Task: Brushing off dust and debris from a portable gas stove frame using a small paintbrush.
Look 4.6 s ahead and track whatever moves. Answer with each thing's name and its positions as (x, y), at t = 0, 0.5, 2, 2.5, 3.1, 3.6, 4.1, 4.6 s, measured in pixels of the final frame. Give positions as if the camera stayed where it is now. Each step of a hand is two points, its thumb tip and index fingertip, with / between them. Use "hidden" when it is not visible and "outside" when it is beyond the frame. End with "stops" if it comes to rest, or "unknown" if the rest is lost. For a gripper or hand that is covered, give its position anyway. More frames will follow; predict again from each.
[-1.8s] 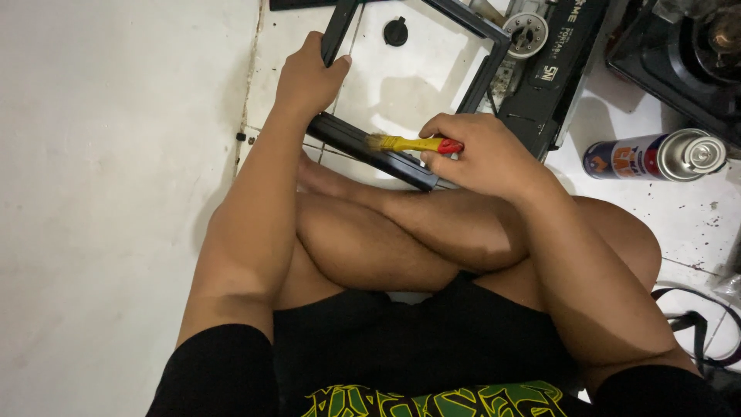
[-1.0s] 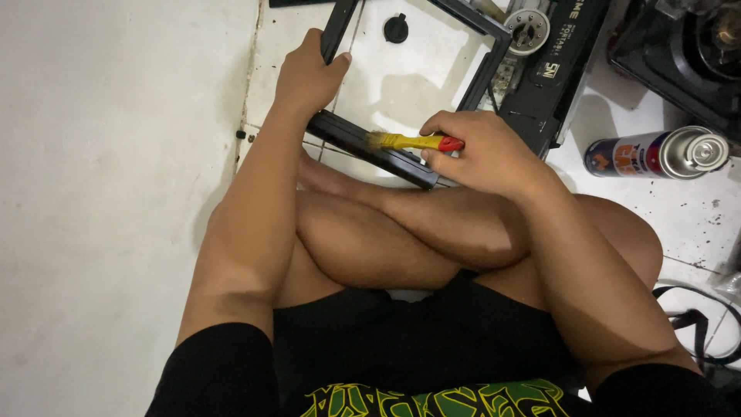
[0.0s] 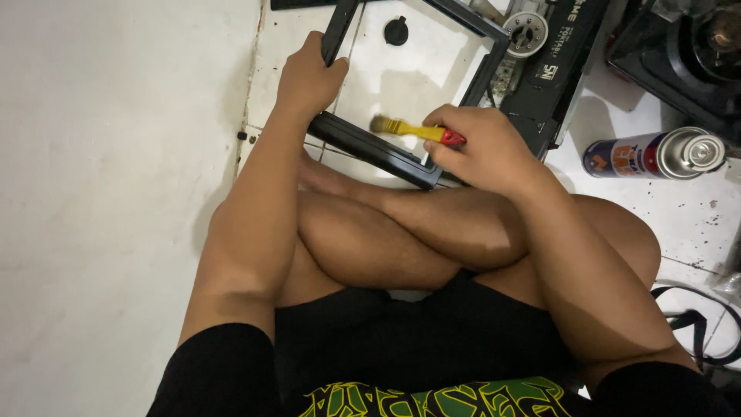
yellow and red paintbrush: (418, 131) (405, 149) (397, 142) (394, 154) (413, 168) (412, 153) (411, 158) (420, 159)
left hand: (337, 64)/(329, 52) (341, 64)/(333, 49) (339, 59)/(332, 47) (338, 57)/(325, 45) (336, 60)/(324, 48) (337, 59)/(326, 49) (333, 44)/(331, 47) (340, 50)/(330, 48)
right hand: (434, 147)/(430, 128) (428, 171)/(417, 147) (416, 163)/(403, 137) (407, 171)/(402, 152) (422, 178)/(419, 164) (419, 169)/(416, 151) (423, 173)/(420, 157) (429, 170)/(426, 157)

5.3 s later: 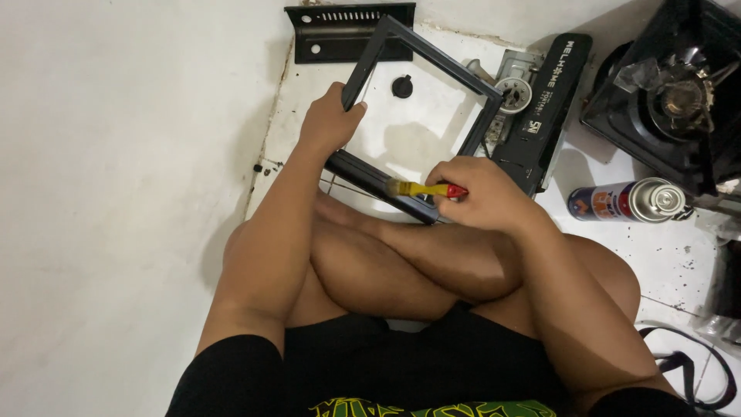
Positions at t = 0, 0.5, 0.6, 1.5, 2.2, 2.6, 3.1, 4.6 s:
yellow and red paintbrush: (426, 189) (432, 193) (435, 196) (473, 137) (471, 150) (464, 161) (464, 159) (458, 171)
right hand: (435, 202)/(432, 188) (441, 205)/(436, 193) (445, 205)/(438, 194) (482, 150)/(484, 133) (477, 158)/(481, 147) (467, 168)/(472, 163) (472, 172)/(475, 159) (467, 181)/(463, 167)

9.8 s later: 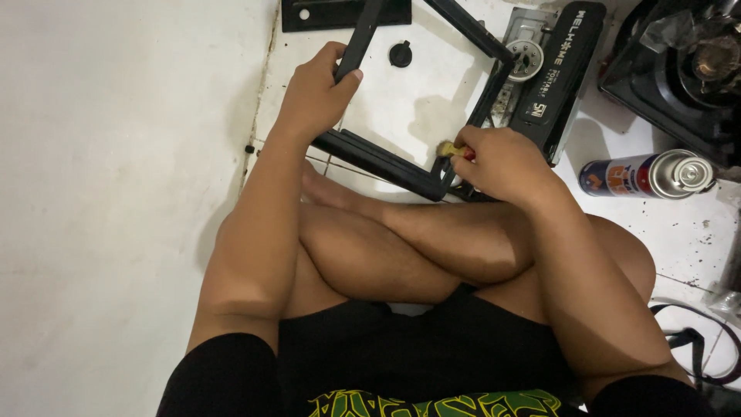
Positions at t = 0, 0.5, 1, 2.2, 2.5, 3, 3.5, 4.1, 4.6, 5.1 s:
black square stove frame: (412, 85) (414, 75) (411, 61) (374, 40) (373, 39) (383, 35) (381, 35) (378, 27) (383, 30) (392, 31)
yellow and red paintbrush: (456, 151) (452, 148) (475, 110) (487, 75) (472, 104) (479, 87) (472, 100) (472, 98) (471, 102) (492, 74)
left hand: (352, 76)/(351, 62) (349, 68)/(358, 58) (357, 67)/(361, 71) (306, 33)/(297, 23) (309, 33)/(298, 27) (318, 37)/(303, 17) (316, 40)/(302, 23) (316, 38)/(302, 24) (319, 36)/(307, 24) (326, 41)/(315, 25)
right hand: (464, 162)/(465, 144) (459, 162)/(461, 143) (479, 126)/(488, 108) (495, 91)/(500, 75) (487, 106)/(481, 101) (491, 93)/(487, 87) (484, 103)/(480, 97) (479, 106)/(479, 95) (479, 108)/(480, 99) (501, 93)/(504, 74)

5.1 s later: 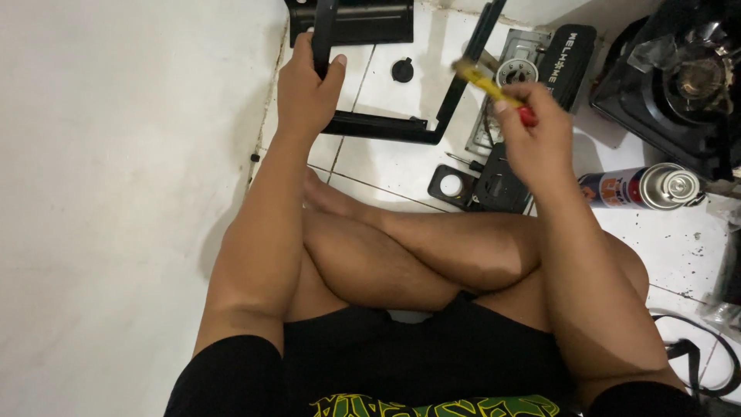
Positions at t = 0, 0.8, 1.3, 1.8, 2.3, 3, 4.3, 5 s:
black square stove frame: (399, 52) (410, 62) (411, 63) (413, 65) (415, 68) (416, 71) (423, 82) (427, 89)
yellow and red paintbrush: (494, 91) (522, 75) (520, 76) (519, 80) (519, 82) (517, 83) (487, 93) (477, 100)
left hand: (338, 60)/(328, 46) (346, 65)/(335, 52) (346, 67)/(335, 52) (347, 66)/(338, 53) (349, 69)/(338, 52) (351, 73)/(341, 55) (357, 77)/(346, 59) (363, 79)/(352, 62)
right hand: (503, 109)/(506, 92) (531, 92)/(534, 78) (527, 93)/(531, 79) (526, 96)/(529, 83) (526, 99)/(530, 86) (524, 97)/(528, 86) (499, 108)/(499, 93) (483, 118)/(487, 101)

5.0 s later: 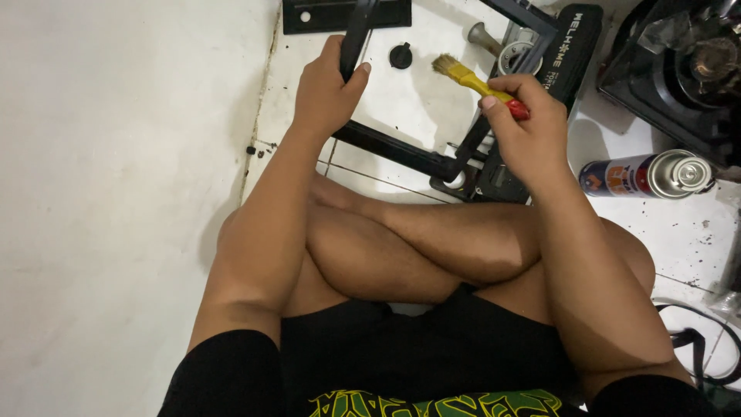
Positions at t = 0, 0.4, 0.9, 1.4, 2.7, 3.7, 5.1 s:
black square stove frame: (430, 75) (433, 80) (433, 80) (435, 81) (438, 92) (444, 69) (459, 72)
yellow and red paintbrush: (482, 87) (478, 90) (475, 92) (473, 96) (453, 114) (452, 114) (435, 118)
left hand: (362, 66)/(350, 48) (361, 67)/(356, 52) (365, 69)/(358, 50) (367, 70)/(359, 53) (373, 76)/(363, 56) (370, 66)/(368, 51) (384, 71)/(382, 62)
right hand: (489, 105)/(493, 87) (485, 108)/(491, 90) (483, 109)/(487, 93) (479, 114)/(483, 95) (460, 132)/(463, 110) (459, 131)/(461, 109) (447, 139)/(446, 116)

